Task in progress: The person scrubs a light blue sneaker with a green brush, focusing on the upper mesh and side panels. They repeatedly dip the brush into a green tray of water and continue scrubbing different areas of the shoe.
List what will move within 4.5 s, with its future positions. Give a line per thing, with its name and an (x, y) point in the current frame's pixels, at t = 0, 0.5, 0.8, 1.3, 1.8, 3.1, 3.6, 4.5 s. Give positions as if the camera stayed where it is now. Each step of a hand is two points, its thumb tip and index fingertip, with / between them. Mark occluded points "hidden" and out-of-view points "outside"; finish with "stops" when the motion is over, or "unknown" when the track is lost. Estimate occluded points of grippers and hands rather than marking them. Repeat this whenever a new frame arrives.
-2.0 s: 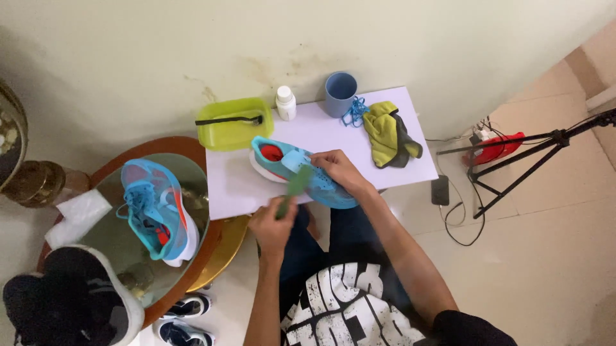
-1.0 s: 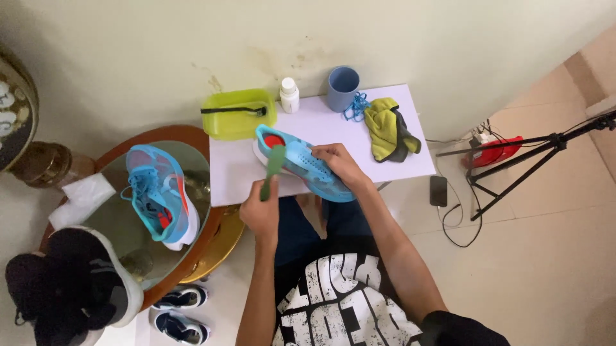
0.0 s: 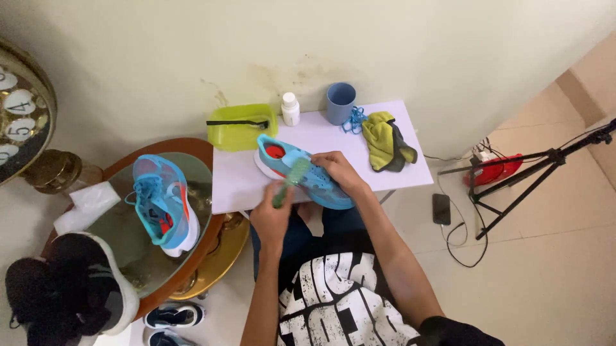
green scrub brush: (291, 181) (278, 186) (279, 180) (280, 175) (302, 187) (259, 173) (247, 168) (247, 134)
left hand: (291, 187)/(281, 185) (277, 196)/(270, 192) (277, 192)/(272, 186) (282, 185)/(274, 181) (301, 194)/(294, 188) (259, 183)/(254, 178) (246, 176)/(240, 171) (239, 133)/(240, 132)
right hand: (314, 156)/(304, 159) (312, 160)/(304, 165) (311, 159)/(303, 163) (313, 159)/(303, 162) (316, 160)/(305, 165) (315, 161)/(304, 163) (311, 169)/(305, 161) (320, 168)/(319, 170)

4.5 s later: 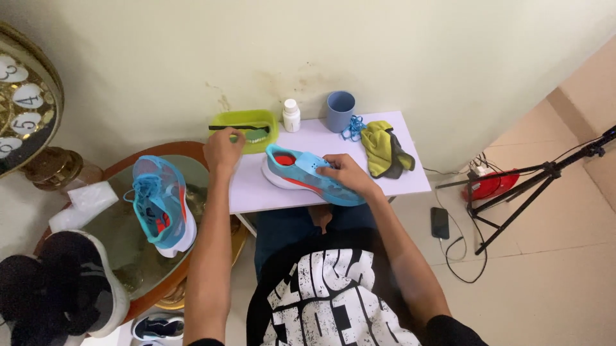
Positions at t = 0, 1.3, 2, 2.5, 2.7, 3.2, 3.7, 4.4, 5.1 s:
light blue unlaced sneaker: (312, 177) (312, 176) (309, 177) (312, 177) (313, 175) (309, 176) (309, 172) (309, 173) (308, 165)
green scrub brush: (248, 136) (240, 140) (241, 140) (257, 152) (284, 173) (291, 178) (305, 185) (289, 173) (298, 175)
left hand: (241, 135)/(242, 134) (235, 146)/(233, 141) (235, 145)/(233, 141) (252, 163)/(250, 156) (278, 183)/(277, 176) (291, 183)/(288, 181) (304, 192)/(300, 193) (285, 178)/(284, 180) (297, 177)/(293, 181)
right hand: (320, 170)/(319, 172) (319, 169)/(310, 164) (317, 174)/(310, 166) (319, 179)/(318, 182) (322, 172)/(319, 179) (322, 161)/(321, 171) (324, 155)/(321, 165) (333, 169)/(325, 151) (331, 164)/(330, 143)

